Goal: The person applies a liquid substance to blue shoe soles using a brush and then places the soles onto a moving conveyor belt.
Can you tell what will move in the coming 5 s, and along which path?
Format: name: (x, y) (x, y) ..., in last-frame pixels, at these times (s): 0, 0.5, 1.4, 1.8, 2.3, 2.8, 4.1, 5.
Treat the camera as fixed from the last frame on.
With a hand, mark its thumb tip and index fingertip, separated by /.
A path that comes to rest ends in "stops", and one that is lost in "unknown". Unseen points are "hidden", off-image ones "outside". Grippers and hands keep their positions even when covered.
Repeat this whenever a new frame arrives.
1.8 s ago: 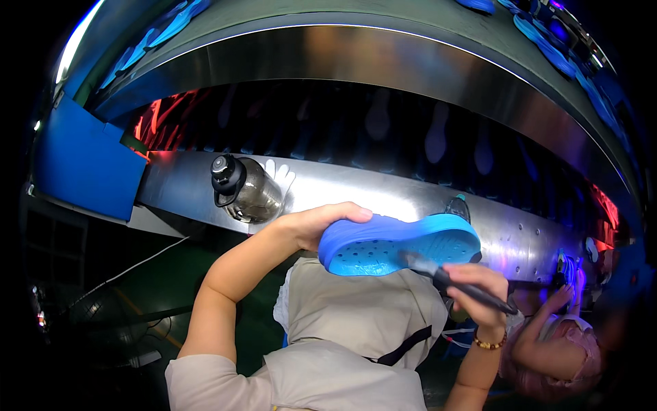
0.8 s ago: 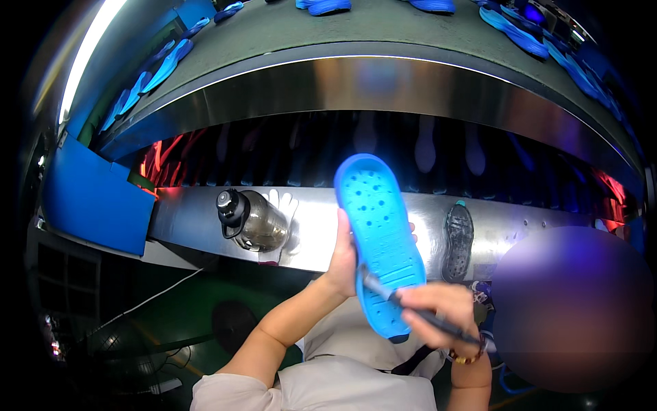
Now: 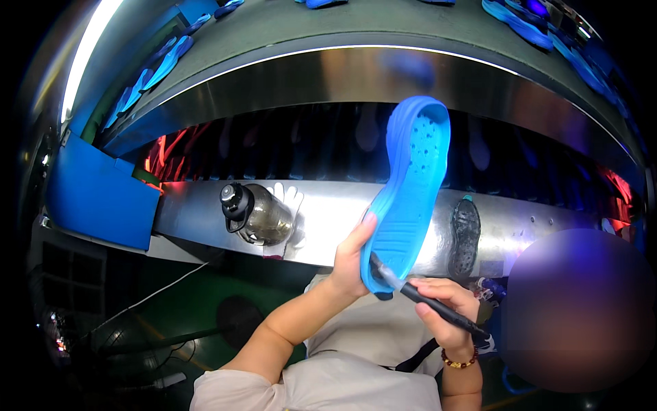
black-handled glue brush: (426, 300) (437, 300) (450, 312) (452, 285) (456, 289) (474, 265) (485, 255) (435, 285)
blue shoe sole: (408, 195) (425, 180) (415, 270) (421, 246) (402, 208) (189, 42) stops
blue shoe sole: (320, 2) (320, 2) (320, 2) (320, 2) (320, 2) (320, 2) (346, 203) (390, 240)
left hand: (358, 211)/(403, 205) (363, 192)/(411, 186) (405, 249)/(411, 257) (394, 229)/(413, 237) (359, 204)/(390, 203) (189, 54)/(214, 41) (333, 204)/(385, 219) (359, 205)/(411, 219)
right hand: (424, 301)/(425, 287) (429, 304)/(428, 289) (445, 314)/(434, 305) (446, 293)/(440, 273) (457, 290)/(452, 275) (481, 270)/(475, 261) (485, 250)/(486, 237) (426, 288)/(424, 271)

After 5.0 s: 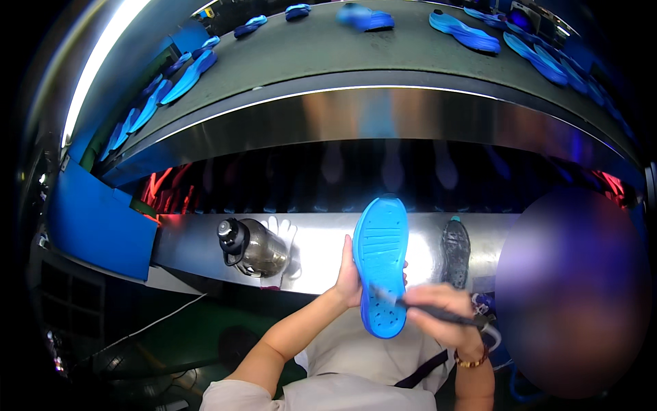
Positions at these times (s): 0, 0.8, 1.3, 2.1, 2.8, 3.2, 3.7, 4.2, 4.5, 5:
black-handled glue brush: (426, 307) (437, 325) (431, 300) (438, 333) (448, 325) (438, 288) (420, 321) (437, 303) (424, 313) (431, 304)
blue shoe sole: (381, 267) (368, 236) (364, 222) (424, 284) (397, 276) (396, 277) (386, 267) (384, 230) (397, 214) (408, 205)
left hand: (350, 236)/(401, 246) (312, 223)/(389, 213) (305, 207)/(382, 195) (391, 268)/(411, 279) (360, 249)/(384, 262) (365, 238)/(413, 251) (344, 228)/(401, 232) (344, 217)/(396, 216) (362, 232)/(397, 224) (359, 220)/(400, 217)
right hand: (417, 310)/(414, 295) (423, 332)/(421, 319) (429, 310)/(428, 296) (425, 348)/(418, 338) (441, 332)/(439, 320) (424, 296)/(425, 283) (410, 324)/(409, 310) (436, 313)/(436, 296) (416, 320)/(418, 304) (417, 318)/(415, 302)

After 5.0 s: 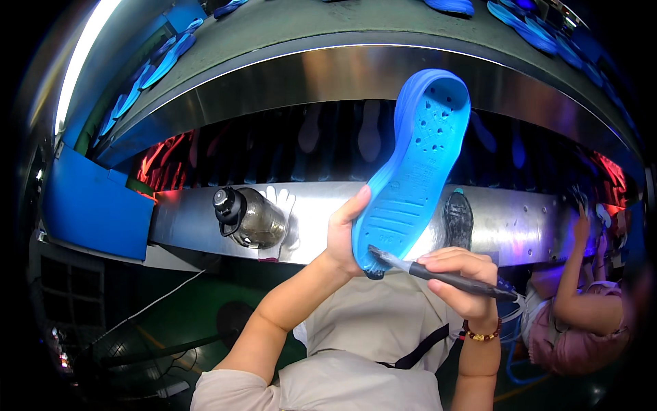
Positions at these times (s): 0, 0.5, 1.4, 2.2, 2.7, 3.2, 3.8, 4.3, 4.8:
black-handled glue brush: (439, 275) (447, 317) (446, 239) (430, 229) (422, 257) (431, 258) (466, 252) (461, 246) (467, 251)
blue shoe sole: (414, 173) (426, 261) (430, 221) (405, 217) (390, 212) (391, 215) (169, 28) (168, 58) (168, 58)
left hand: (365, 186)/(407, 183) (413, 237)/(420, 252) (411, 225)/(420, 227) (393, 208)/(409, 213) (362, 204)/(384, 209) (355, 213)/(378, 216) (142, 84)/(171, 52) (276, 19)/(257, 16) (324, 5)/outside
right hand: (425, 289)/(424, 272) (435, 315)/(428, 308) (426, 234)/(426, 245) (421, 219)/(432, 204) (425, 249)/(416, 245) (426, 251)/(417, 248) (468, 251)/(469, 247) (466, 255)/(464, 251) (485, 257)/(475, 252)

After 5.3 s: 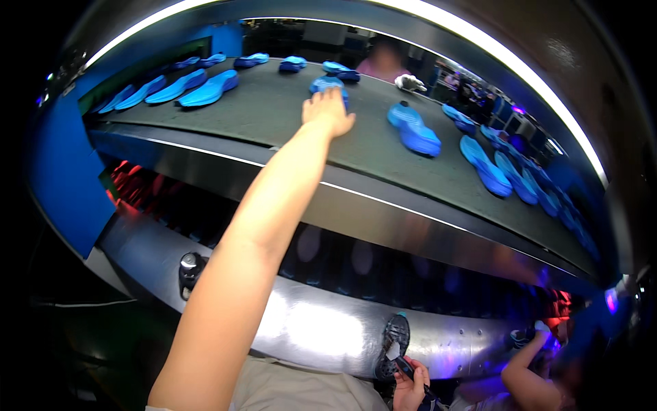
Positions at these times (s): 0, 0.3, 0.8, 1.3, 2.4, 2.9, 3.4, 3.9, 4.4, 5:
black-handled glue brush: (407, 369) (405, 368) (400, 369) (407, 369) (421, 372) (414, 359) (400, 339) (365, 367) (395, 373) (407, 392)
blue shoe sole: (328, 91) (325, 90) (315, 91) (323, 97) (301, 341) (324, 331) (340, 348) (327, 322) (337, 340) (327, 300)
left hand: (351, 117)/(332, 88) (349, 118)/(334, 89) (345, 108)/(332, 102) (345, 119)/(332, 115) (308, 352)/(319, 350) (314, 320)/(346, 334) (327, 321)/(375, 342) (318, 310)/(358, 321) (334, 314)/(373, 328) (313, 295)/(380, 305)
right hand: (417, 369)/(413, 362) (419, 369)/(413, 362) (414, 370)/(408, 364) (425, 371)/(415, 363) (449, 374)/(427, 365) (414, 365)/(416, 352) (400, 338)/(397, 329) (358, 364)/(361, 355) (384, 374)/(384, 362) (392, 393)/(393, 383)

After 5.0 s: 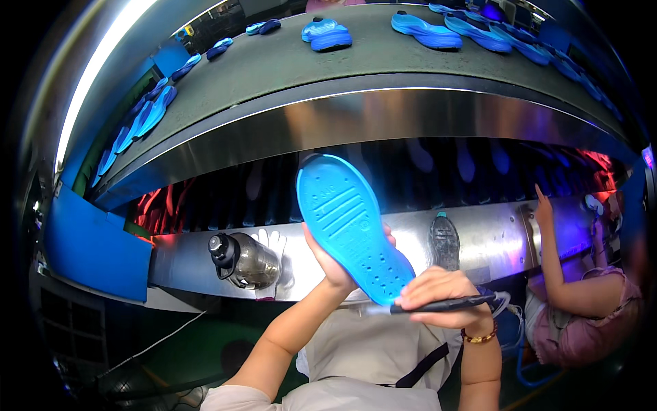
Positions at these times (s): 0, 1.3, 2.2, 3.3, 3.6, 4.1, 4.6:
black-handled glue brush: (431, 305) (429, 315) (446, 299) (424, 300) (433, 288) (417, 307) (417, 334)
blue shoe sole: (354, 229) (427, 255) (386, 264) (356, 239) (362, 216) (388, 195) (408, 202)
left hand: (300, 224)/(373, 210) (381, 256)/(408, 253) (338, 237)/(365, 248) (301, 210)/(370, 202) (312, 202)/(376, 197) (341, 214)/(383, 207) (365, 208)/(406, 214)
right hand: (414, 309)/(410, 297) (418, 328)/(411, 316) (440, 309)/(433, 295) (414, 312)/(409, 299) (428, 299)/(423, 283) (413, 312)/(409, 297) (408, 339)/(400, 329)

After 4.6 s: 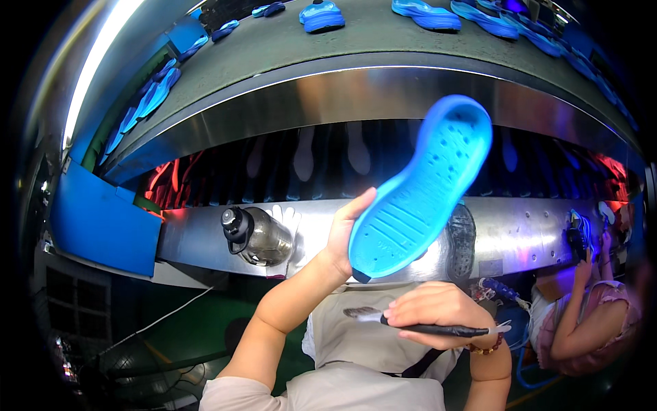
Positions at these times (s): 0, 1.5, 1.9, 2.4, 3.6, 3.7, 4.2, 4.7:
black-handled glue brush: (421, 326) (454, 230) (448, 208) (420, 225) (479, 250) (476, 248) (474, 254) (473, 258)
blue shoe sole: (423, 189) (419, 232) (411, 223) (398, 224) (253, 127) (197, 86) (165, 88) (165, 88)
blue shoe sole: (321, 15) (321, 15) (321, 15) (321, 15) (321, 15) (321, 15) (321, 15) (274, 59)
left hand: (378, 192)/(420, 201) (401, 231)/(412, 233) (392, 228)/(403, 222) (381, 222)/(398, 224) (189, 162)/(235, 138) (154, 127)/(186, 95) (254, 38)/(229, 30) (247, 64)/(240, 61)
right hand: (412, 330)/(405, 319) (431, 225)/(432, 238) (431, 200)/(430, 217) (411, 223)/(422, 209) (506, 255)/(488, 245) (501, 251)/(482, 241) (494, 258)/(478, 247) (478, 262)/(473, 256)

